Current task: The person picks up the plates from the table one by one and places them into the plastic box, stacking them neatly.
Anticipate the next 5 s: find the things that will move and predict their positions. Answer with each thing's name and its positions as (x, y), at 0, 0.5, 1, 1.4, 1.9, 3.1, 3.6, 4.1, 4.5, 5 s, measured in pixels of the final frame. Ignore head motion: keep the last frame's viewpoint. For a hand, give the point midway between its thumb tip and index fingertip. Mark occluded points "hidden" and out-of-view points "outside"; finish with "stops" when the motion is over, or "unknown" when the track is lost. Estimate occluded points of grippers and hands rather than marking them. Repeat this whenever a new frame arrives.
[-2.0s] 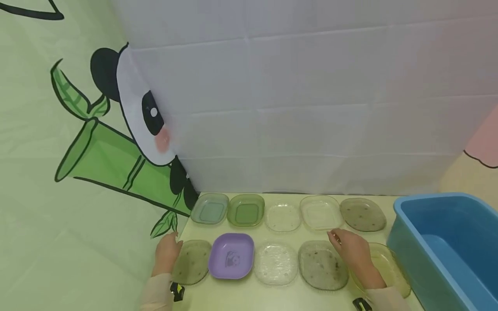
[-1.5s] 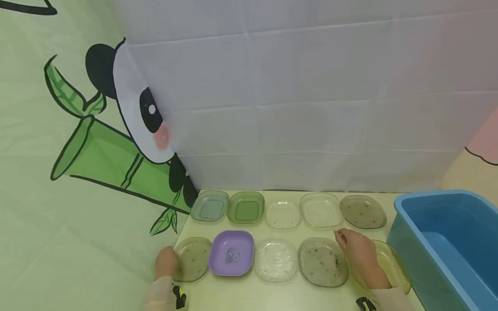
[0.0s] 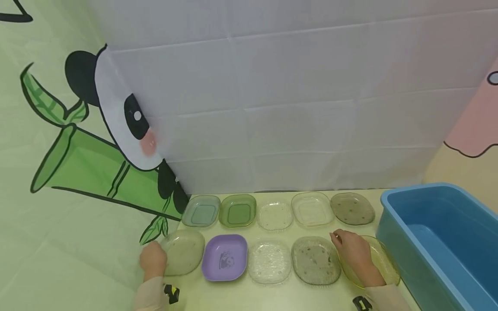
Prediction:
smoky translucent plate: (182, 252) (205, 240) (236, 233) (267, 230) (294, 235) (314, 242) (318, 243) (325, 231) (333, 203) (382, 174)
left hand: (152, 251) (176, 235) (207, 227) (236, 226) (263, 230) (283, 237) (286, 239) (275, 249) (276, 251) (271, 252)
right hand: (324, 235) (329, 235) (334, 235) (334, 235) (332, 233) (330, 240) (333, 240) (342, 228) (353, 202) (403, 173)

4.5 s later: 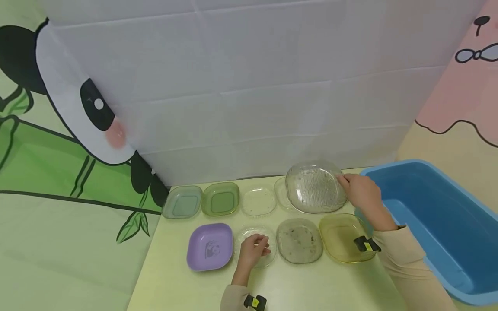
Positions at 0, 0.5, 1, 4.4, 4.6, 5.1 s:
smoky translucent plate: (316, 187) (362, 155) (415, 170) hidden hidden (409, 224)
left hand: (261, 238) (256, 239) (243, 243) (245, 251) stops
right hand: (335, 185) (382, 153) (425, 163) unknown

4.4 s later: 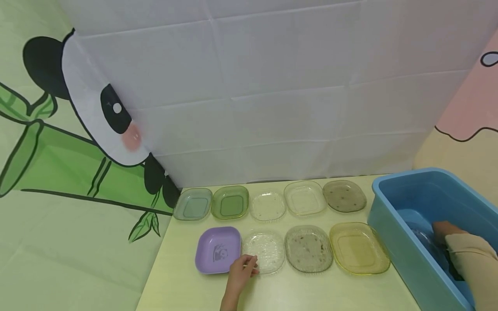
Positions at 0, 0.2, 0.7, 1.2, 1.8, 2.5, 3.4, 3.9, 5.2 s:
left hand: (250, 258) (250, 258) (248, 259) (248, 259) (250, 257) (248, 256) (242, 253) (198, 235) (191, 250)

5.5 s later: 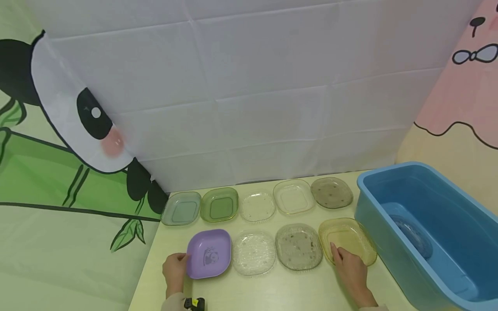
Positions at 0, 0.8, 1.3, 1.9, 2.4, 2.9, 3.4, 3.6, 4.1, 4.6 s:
purple panda plate: (209, 254) (207, 248) (226, 238) (269, 242) (285, 248) (285, 247) (284, 248) (284, 249) (284, 248) (285, 235)
left hand: (181, 255) (178, 250) (196, 241) (237, 242) (252, 248) (252, 247) (252, 247) (253, 248) (253, 247) (247, 244)
right hand: (327, 253) (329, 256) (326, 252) (318, 247) (310, 246) (304, 249) (302, 251) (302, 252) (301, 253) (304, 239)

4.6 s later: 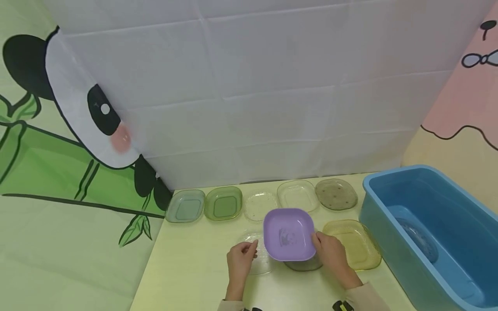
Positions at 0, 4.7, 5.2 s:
purple panda plate: (289, 235) hidden (418, 238)
left hand: (251, 243) (203, 253) (203, 254)

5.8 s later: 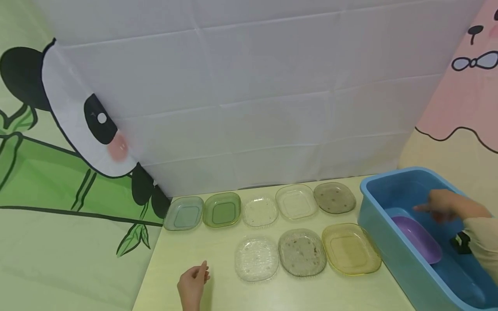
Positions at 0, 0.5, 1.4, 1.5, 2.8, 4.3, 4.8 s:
left hand: (200, 264) (199, 267) (211, 267) (213, 268) (219, 269) (222, 262) (223, 258)
right hand: (413, 214) (384, 185) (310, 215) (314, 222) (326, 255) (329, 244) (326, 237)

